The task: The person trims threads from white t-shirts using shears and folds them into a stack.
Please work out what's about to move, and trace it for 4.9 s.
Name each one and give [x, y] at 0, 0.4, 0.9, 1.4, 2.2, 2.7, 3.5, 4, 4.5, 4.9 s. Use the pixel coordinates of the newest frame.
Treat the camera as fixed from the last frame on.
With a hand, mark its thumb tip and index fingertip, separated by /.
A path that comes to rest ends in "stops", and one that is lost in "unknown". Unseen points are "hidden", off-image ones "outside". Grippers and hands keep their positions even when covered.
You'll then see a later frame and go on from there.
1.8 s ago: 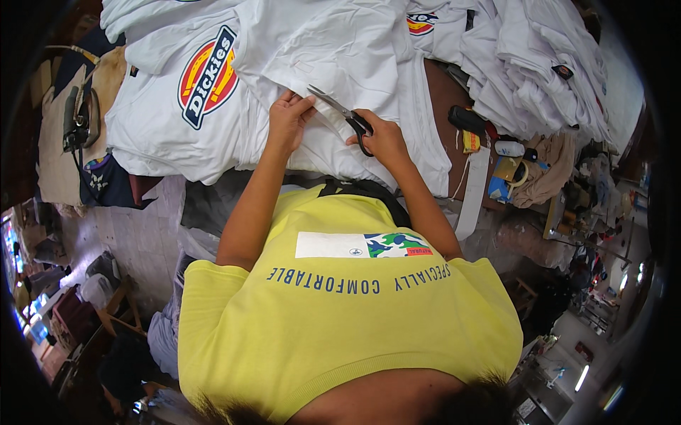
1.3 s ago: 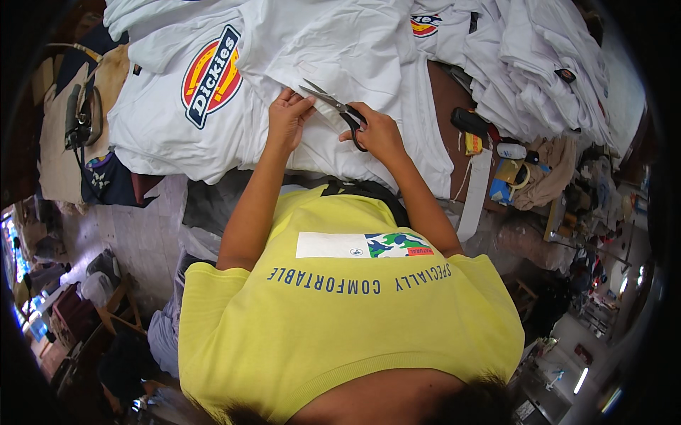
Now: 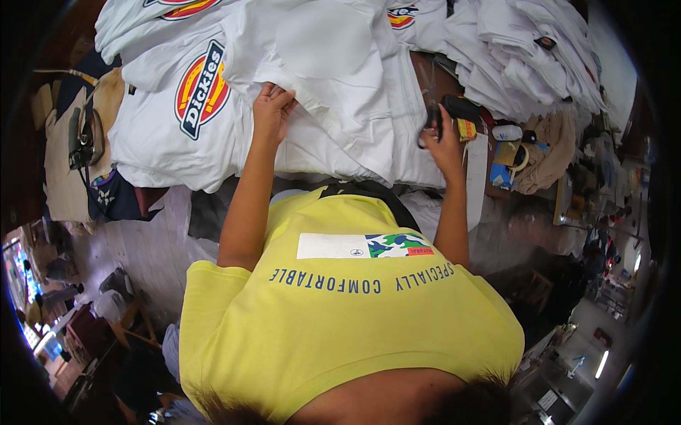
black-handled shears: [433, 108] [453, 156] hidden hidden [453, 150] stops
white Dickies t-shirt: [311, 48] [361, 80] [354, 79] [348, 73] [326, 104] [328, 107] [329, 113] [320, 108] stops
left hand: [292, 92]/[284, 77] [431, 182]/[443, 170] [348, 148]/[340, 135] [336, 143]/[337, 120] [189, 153]/[188, 146] [203, 168]/[195, 163] [196, 173]/[190, 166] [200, 181]/[197, 170] [207, 174]/[208, 170] [204, 177]/[201, 173]
right hand: [422, 134]/[436, 107] [456, 159]/[462, 146] [446, 138]/[448, 122] [442, 128]/[440, 116] [435, 156]/[435, 147] [435, 159]/[434, 150] [436, 170]/[440, 160] [422, 180]/[436, 153] [432, 164]/[440, 155] [453, 163]/[454, 155]

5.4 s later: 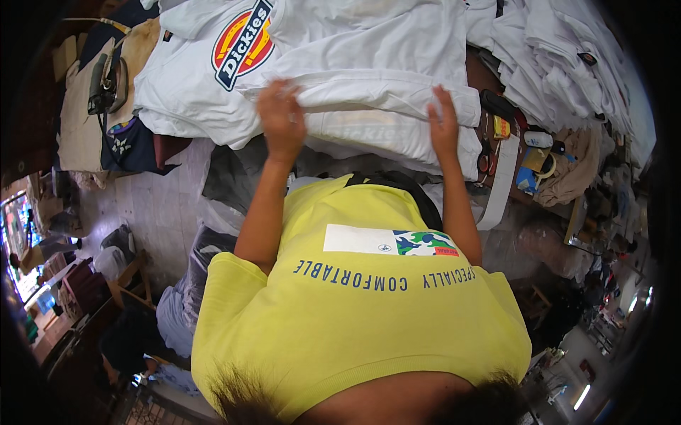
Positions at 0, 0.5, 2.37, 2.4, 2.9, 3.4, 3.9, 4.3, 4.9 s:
white Dickies t-shirt: [364, 51] [372, 53] [400, 72] [422, 78] [408, 56] [410, 101] [389, 157] [431, 126] [387, 77]
left hand: [295, 103]/[296, 86] [309, 107]/[308, 80] [430, 182]/[436, 175] [434, 207]/[439, 199] [400, 87]/[402, 70] [377, 96]/[380, 84] [328, 82]/[347, 64] [265, 55]/[298, 19] unknown

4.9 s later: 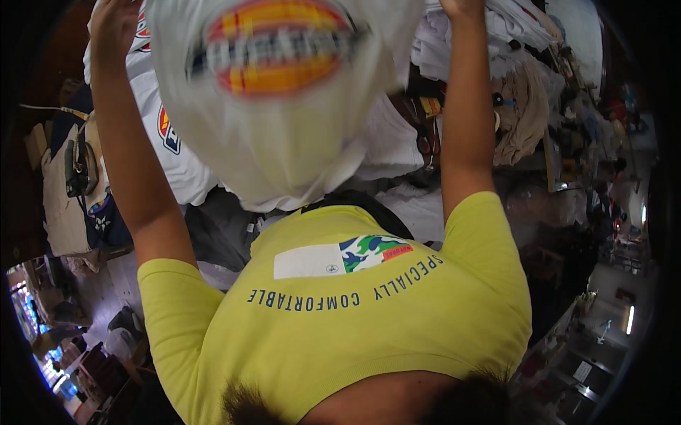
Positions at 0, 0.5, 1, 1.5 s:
white Dickies t-shirt: [279, 101] [262, 85] [274, 84] [290, 98]
left hand: outside [220, 184]/[208, 166] [181, 187]/[174, 185] [189, 188]/[184, 184]
right hand: outside [342, 127]/[340, 101] [407, 90]/[422, 79] [406, 149]/[406, 139]

